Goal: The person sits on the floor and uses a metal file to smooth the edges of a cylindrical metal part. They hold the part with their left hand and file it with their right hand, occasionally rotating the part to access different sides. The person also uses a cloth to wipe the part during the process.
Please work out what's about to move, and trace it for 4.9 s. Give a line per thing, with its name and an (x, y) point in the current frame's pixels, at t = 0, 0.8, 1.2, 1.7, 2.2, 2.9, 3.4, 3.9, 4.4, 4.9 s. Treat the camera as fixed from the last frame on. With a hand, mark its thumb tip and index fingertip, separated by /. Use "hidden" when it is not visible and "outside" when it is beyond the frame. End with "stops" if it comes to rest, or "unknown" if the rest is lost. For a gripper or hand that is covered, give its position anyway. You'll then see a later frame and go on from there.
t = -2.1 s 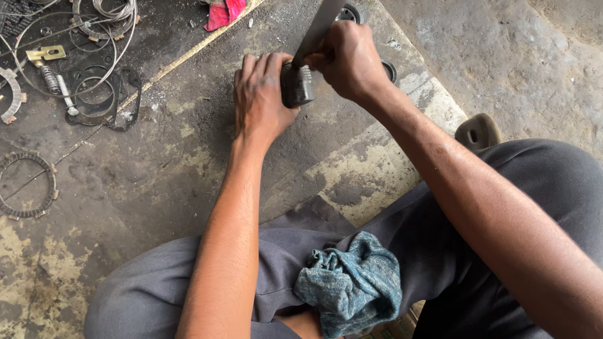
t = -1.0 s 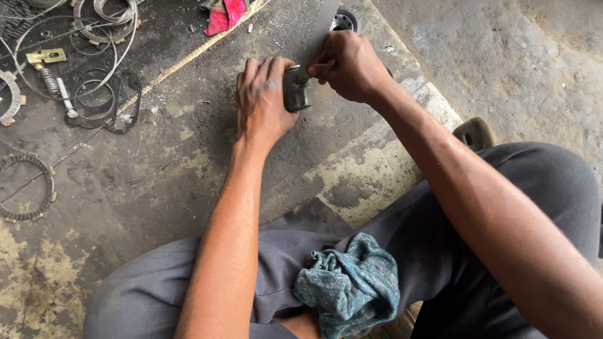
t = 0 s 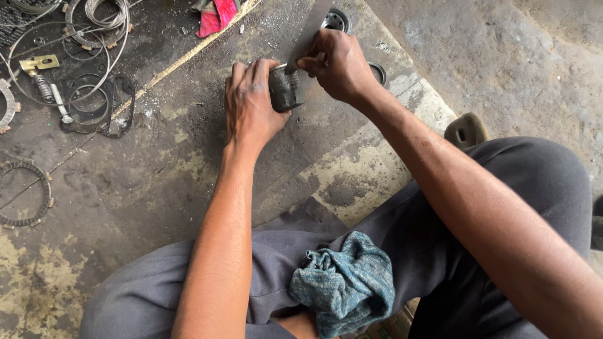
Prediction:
flat metal file blade: (312, 26) (305, 30) (319, 17) (325, 17) (301, 28) (307, 17) (304, 21) (300, 32) (313, 17) (310, 24)
right hand: (302, 58)/(308, 59) (300, 70)/(306, 70) (307, 38)/(308, 37) (311, 37)/(306, 24) (312, 53)/(308, 52) (306, 45)/(305, 32) (305, 42)/(304, 44) (305, 55)/(308, 55) (313, 32)/(307, 26) (313, 46)/(308, 40)

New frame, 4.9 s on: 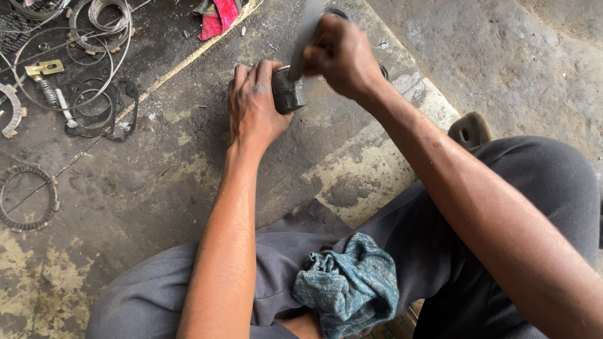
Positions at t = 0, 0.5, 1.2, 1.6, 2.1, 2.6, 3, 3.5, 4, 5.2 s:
flat metal file blade: (309, 25) (307, 39) (314, 25) (301, 40) (306, 27) (299, 34) (299, 34) (299, 26) stops
right hand: (312, 47)/(307, 41) (313, 63)/(312, 60) (312, 44)/(305, 36) (310, 56)/(305, 53) (309, 43)/(304, 42) (302, 51)/(301, 48) (301, 45)/(300, 48) (300, 50)/(297, 48) (296, 61)/(298, 56) (298, 58)/(295, 56)

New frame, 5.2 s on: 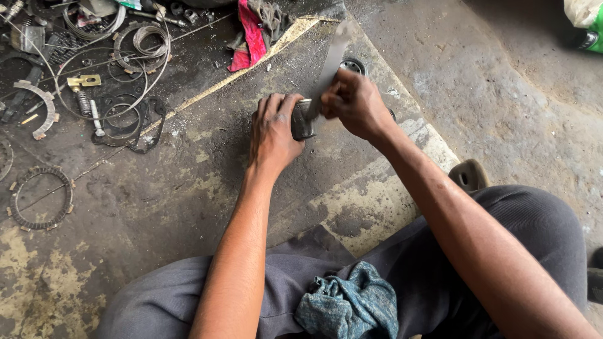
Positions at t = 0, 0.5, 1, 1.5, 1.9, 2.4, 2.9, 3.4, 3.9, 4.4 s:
dark cylindrical oil filter: (301, 121) (301, 120) (302, 116) (303, 117) (304, 115) (305, 111) (314, 118) (290, 141) (330, 155) (330, 155)
flat metal file blade: (330, 70) (330, 73) (327, 67) (328, 70) (325, 71) (367, 46) (369, 36) (377, 48) (382, 61) (356, 80)
blue-green cloth rag: (348, 305) (348, 305) (348, 305) (348, 305) (348, 305) (348, 305) (348, 305) (348, 305) (379, 330) (299, 178)
left hand: (301, 139)/(298, 97) (301, 136)/(299, 97) (301, 134)/(297, 93) (303, 134)/(299, 93) (302, 135)/(298, 93) (303, 138)/(296, 90) (316, 145)/(308, 98) (306, 180)/(302, 129) (370, 337)/(370, 271) (261, 155)/(272, 143)
right hand: (325, 95)/(322, 93) (330, 95)/(327, 90) (325, 91)/(324, 92) (323, 93)/(326, 93) (325, 93)/(323, 96) (353, 66)/(354, 63) (356, 55)/(357, 51) (360, 77)/(358, 73) (365, 77)/(364, 80) (343, 101)/(335, 103)

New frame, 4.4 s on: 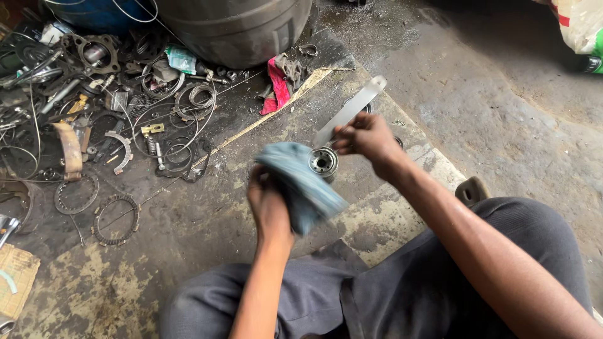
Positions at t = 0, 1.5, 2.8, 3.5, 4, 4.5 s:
dark cylindrical oil filter: (323, 165) (323, 165) (323, 165) (305, 149) stops
flat metal file blade: (351, 110) (336, 120) (344, 101) (342, 108) (340, 104) (337, 105)
blue-green cloth rag: (300, 186) (300, 167) (368, 310) stops
left hand: (272, 170)/(282, 160) (275, 153)/(282, 146) (323, 187)/(299, 131) (323, 161)/(306, 135) (319, 171)/(298, 136) (319, 171)/(302, 134)
right hand: (341, 127)/(335, 129) (315, 128)/(314, 136) (337, 116)/(339, 115) (334, 122)/(337, 119) (332, 122)/(332, 118) (330, 127)/(330, 123)

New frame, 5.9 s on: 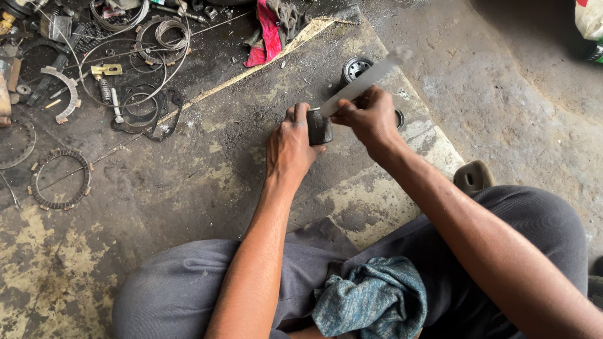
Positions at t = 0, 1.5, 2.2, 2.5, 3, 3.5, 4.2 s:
flat metal file blade: (363, 82) (364, 82) (366, 83) (362, 71) (358, 70) (340, 94) (343, 97)
left hand: (322, 149)/(307, 110) (318, 148)/(301, 108) (315, 148)/(304, 104) (317, 149)/(306, 105) (316, 149)/(306, 104) (317, 148)/(304, 104) (315, 146)/(294, 107)
right hand: (340, 102)/(345, 97) (342, 102)/(346, 98) (335, 105)/(341, 105) (339, 101)/(345, 90) (340, 103)/(346, 92) (337, 118)/(339, 112) (336, 124)/(339, 121)

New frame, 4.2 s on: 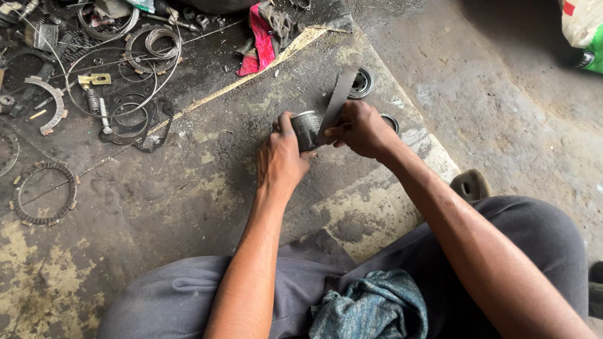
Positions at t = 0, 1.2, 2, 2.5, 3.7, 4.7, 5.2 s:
flat metal file blade: (336, 104) (323, 95) (321, 102) (314, 110) (351, 77) (342, 82) (342, 82)
left hand: (309, 154)/(287, 115) (309, 153)/(288, 113) (312, 154)/(286, 113) (312, 151)/(297, 109) (318, 153)/(304, 106) (319, 151)/(303, 105) (315, 149)/(299, 104)
right hand: (330, 131)/(333, 128) (324, 126)/(326, 123) (325, 132)/(323, 130) (328, 135)/(326, 133) (335, 105)/(330, 103) (330, 115)/(325, 112) (331, 114)/(325, 111)

